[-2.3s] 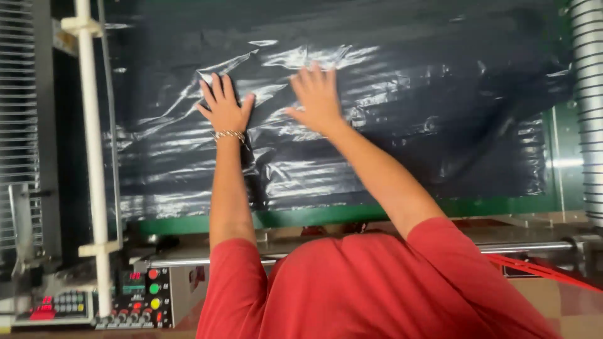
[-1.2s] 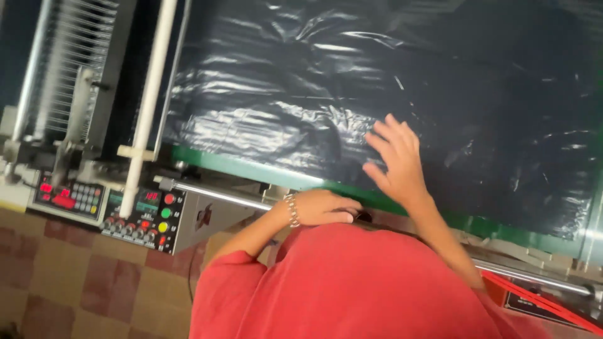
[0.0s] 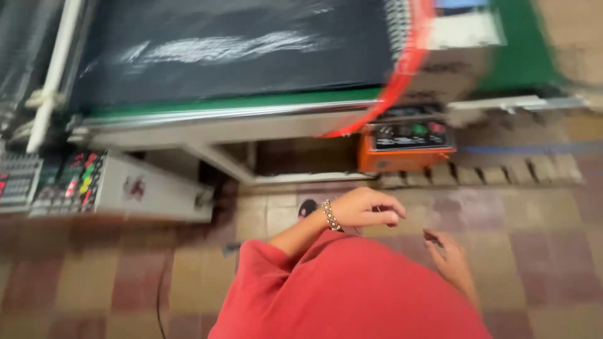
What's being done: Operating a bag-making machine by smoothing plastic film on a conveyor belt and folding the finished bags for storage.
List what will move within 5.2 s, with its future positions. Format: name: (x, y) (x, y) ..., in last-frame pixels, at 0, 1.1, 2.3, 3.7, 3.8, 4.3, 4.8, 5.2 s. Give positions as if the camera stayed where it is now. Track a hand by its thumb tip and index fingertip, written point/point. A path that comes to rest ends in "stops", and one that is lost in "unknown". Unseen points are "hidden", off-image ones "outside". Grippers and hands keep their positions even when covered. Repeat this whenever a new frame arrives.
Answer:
stack of black plastic bags: (240, 47) (240, 47) hidden outside outside outside outside outside
left hand: (396, 217)/(401, 218) outside outside outside/(527, 18) outside/(549, 10) outside outside outside
right hand: (427, 243)/(423, 231) outside outside outside outside outside outside outside

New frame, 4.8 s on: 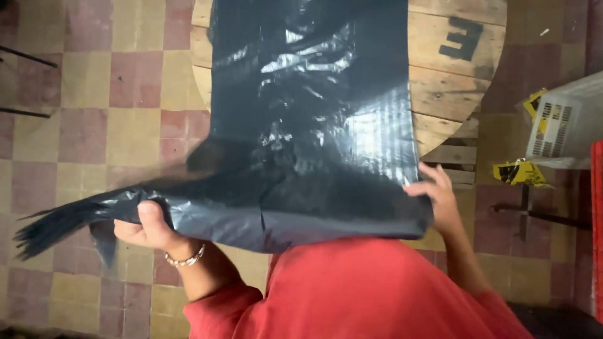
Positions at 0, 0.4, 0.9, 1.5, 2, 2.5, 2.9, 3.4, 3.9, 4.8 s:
stack of black plastic bags: (301, 141) (290, 45) (284, 26) (285, 41) (290, 21) (307, 29) (312, 35) (299, 24) (301, 81) (300, 96)
left hand: (149, 182)/(142, 187) outside (220, 118)/(213, 128) (214, 136)/(205, 135) (267, 132)/(250, 108) (307, 80)/(297, 55) (302, 56)/(301, 53) (236, 19)/(280, 38) (215, 65)/(225, 72) (255, 136)/(239, 109)
right hand: (405, 196)/(407, 192) (439, 87)/(439, 83) (409, 105)/(420, 108) (410, 133)/(423, 129) (348, 117)/(359, 91) (374, 20)/outside outside outside (366, 125)/(371, 135) (340, 133)/(358, 107)

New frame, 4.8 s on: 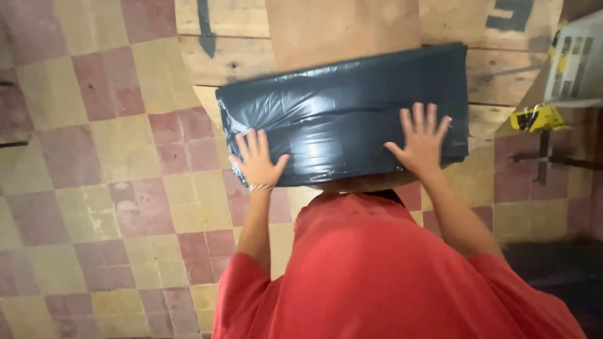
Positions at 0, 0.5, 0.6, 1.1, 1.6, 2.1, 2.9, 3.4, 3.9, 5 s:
stack of black plastic bags: (344, 118) (342, 123) (342, 120) (345, 121) (343, 127) (311, 87) (311, 87) (311, 87) (311, 87) hidden
left hand: (287, 157)/(263, 132) (311, 106)/(292, 74) (286, 111)/(263, 84) (292, 193)/(283, 154) (278, 168)/(282, 154) outside outside outside (18, 63)/(26, 60) outside
right hand: (385, 142)/(401, 111) (352, 98)/(360, 61) (378, 95)/(391, 58) (382, 189)/(379, 148) (373, 172)/(378, 135) outside (258, 2)/outside (254, 3)/outside (167, 2)/outside outside

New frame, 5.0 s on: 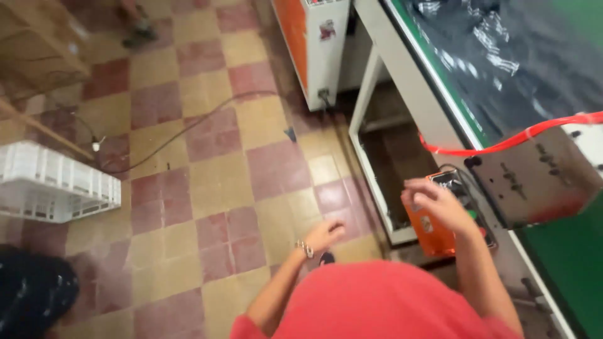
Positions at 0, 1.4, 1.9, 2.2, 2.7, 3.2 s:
loose black plastic bag: (509, 57) (473, 29) (486, 13) (495, 2) (513, 15) (537, 56)
left hand: (345, 231)/(344, 223) outside/(429, 6) outside outside outside (515, 74)/(553, 62)
right hand: (417, 196)/(408, 184) (506, 40)/(505, 43) unknown

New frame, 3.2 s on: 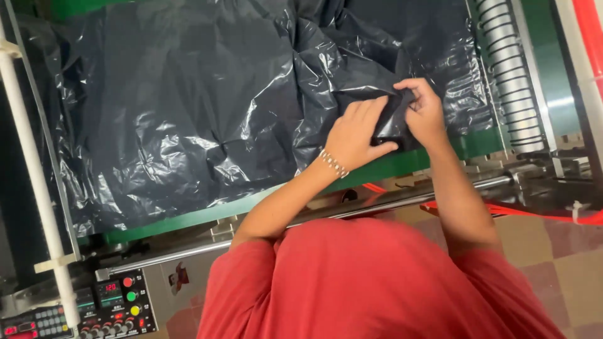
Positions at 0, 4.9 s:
loose black plastic bag: (344, 94) outside
left hand: (395, 149)/(388, 100) outside

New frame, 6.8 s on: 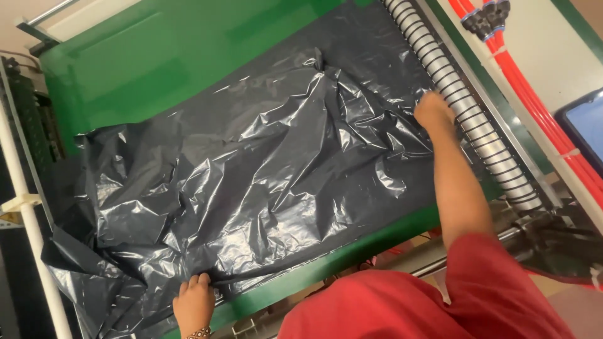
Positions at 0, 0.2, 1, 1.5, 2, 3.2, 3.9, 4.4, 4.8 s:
loose black plastic bag: (240, 179) (243, 180) (234, 179) (230, 183) (236, 171) (244, 199) (225, 206) (159, 259) (216, 219)
left hand: (208, 291)/(205, 285) (208, 290)/(205, 285) (240, 288)/(227, 286) (251, 200)/(229, 179) (266, 187)/(236, 165) (126, 276)/(90, 301) (218, 264)/(220, 249) outside (171, 250)/(141, 237)
right hand: (418, 108)/(424, 106) (396, 89)/(414, 80) (366, 83)/(370, 94) (356, 72)/(353, 71) (361, 62)/(359, 39) (300, 170)/(290, 150) (168, 160)/(186, 137) (77, 222)/(54, 201) (202, 204)/(195, 174)

